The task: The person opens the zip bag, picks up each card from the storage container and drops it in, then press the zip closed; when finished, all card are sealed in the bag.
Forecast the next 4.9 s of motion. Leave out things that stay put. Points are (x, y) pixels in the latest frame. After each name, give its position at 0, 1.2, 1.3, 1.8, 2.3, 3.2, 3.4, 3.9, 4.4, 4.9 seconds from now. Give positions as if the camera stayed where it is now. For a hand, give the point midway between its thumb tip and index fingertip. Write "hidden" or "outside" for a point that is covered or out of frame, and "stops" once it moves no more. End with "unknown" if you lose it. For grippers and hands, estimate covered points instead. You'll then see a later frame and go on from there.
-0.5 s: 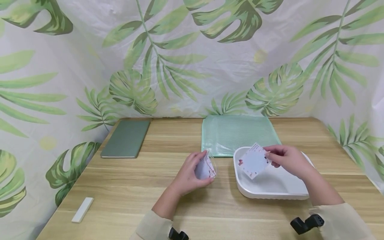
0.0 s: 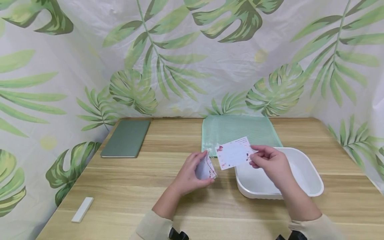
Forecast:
clear zip bag: (205, 168) (203, 168) (203, 168) (204, 167) (204, 167) (200, 173) (203, 177) (206, 178) (207, 178) (207, 174)
white patterned cards: (234, 153) (224, 158) (223, 159) (215, 161) (206, 166) (201, 173) (203, 178) (207, 178) stops
left hand: (203, 164) (203, 164) (202, 164) (202, 164) (202, 164) (196, 156) (192, 154) (191, 157) stops
right hand: (244, 151) (233, 155) (232, 155) (220, 160) (208, 168) (206, 164) (208, 160) stops

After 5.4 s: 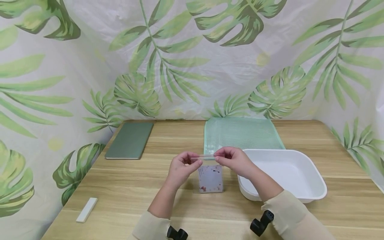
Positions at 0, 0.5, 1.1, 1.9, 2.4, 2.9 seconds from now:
clear zip bag: (208, 175) (208, 175) (201, 176) (192, 182) (190, 186) (188, 188)
white patterned cards: (211, 179) (209, 180) (203, 181) (194, 186) (192, 189) (190, 191)
left hand: (194, 159) (198, 160) (189, 158) (180, 160) (177, 163) (177, 166)
right hand: (208, 158) (204, 159) (197, 159) (189, 159) (190, 161) (190, 164)

